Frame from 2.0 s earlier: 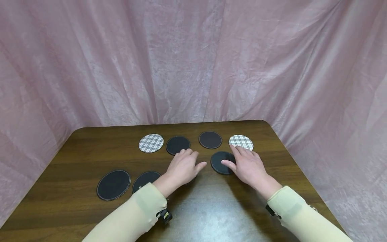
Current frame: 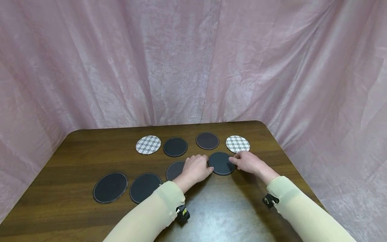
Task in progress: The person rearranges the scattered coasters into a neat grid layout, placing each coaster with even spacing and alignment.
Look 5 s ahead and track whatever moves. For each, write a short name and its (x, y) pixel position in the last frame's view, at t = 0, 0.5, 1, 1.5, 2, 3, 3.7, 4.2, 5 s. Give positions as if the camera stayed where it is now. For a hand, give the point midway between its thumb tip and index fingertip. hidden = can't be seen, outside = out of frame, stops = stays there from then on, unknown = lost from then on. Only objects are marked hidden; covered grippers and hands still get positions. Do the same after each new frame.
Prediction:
black round coaster: (221, 163) (220, 164) (218, 164) (217, 168) (216, 171) (215, 175) stops
left hand: (208, 165) (208, 164) (205, 163) (204, 168) (202, 173) (202, 175) (200, 176) stops
right hand: (228, 161) (228, 161) (225, 158) (224, 166) (224, 169) (224, 170) (221, 170) stops

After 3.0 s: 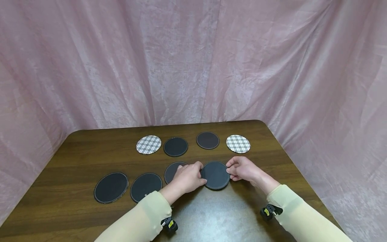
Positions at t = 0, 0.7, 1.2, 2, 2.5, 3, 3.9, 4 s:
left hand: (202, 174) (200, 176) (200, 177) (200, 177) (200, 174) (198, 155) (197, 148) (197, 148)
right hand: (225, 169) (222, 169) (221, 170) (222, 171) (222, 168) (224, 153) (219, 140) (218, 139)

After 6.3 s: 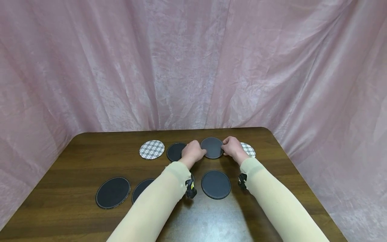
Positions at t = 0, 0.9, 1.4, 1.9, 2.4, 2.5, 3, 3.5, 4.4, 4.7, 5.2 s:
dark brown round coaster: (212, 148) (216, 148) (221, 152) (228, 158) (235, 164) (237, 165) (243, 172) (245, 177) (245, 180) stops
left hand: (201, 151) (203, 149) (207, 152) (213, 157) (219, 163) (221, 165) (227, 173) (226, 179) stops
right hand: (220, 145) (225, 145) (230, 149) (237, 155) (244, 162) (246, 163) (253, 169) (255, 172) (253, 177) stops

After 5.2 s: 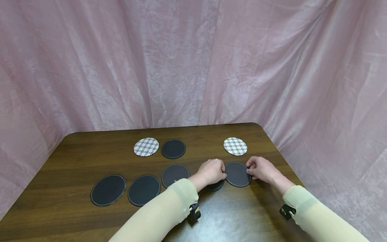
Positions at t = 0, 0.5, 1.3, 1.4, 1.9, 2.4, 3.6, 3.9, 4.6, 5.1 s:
white plaid coaster: (235, 147) (235, 147) (235, 147) (235, 147) (235, 147) (236, 147) (233, 147) (231, 146) (227, 146) (225, 150)
left hand: (222, 174) (223, 171) (213, 150) (213, 149) (217, 148) (220, 148) (220, 152) (219, 151) (213, 146) (212, 151)
right hand: (245, 170) (245, 169) (247, 151) (247, 149) (248, 146) (245, 145) (242, 149) (239, 148) (235, 147) (234, 150)

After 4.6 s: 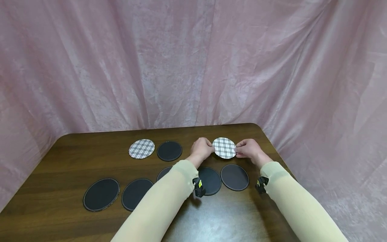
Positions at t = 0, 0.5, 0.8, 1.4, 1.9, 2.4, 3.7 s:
left hand: (211, 148) (210, 153) (209, 154) (208, 156) (208, 157) (208, 157) (199, 147)

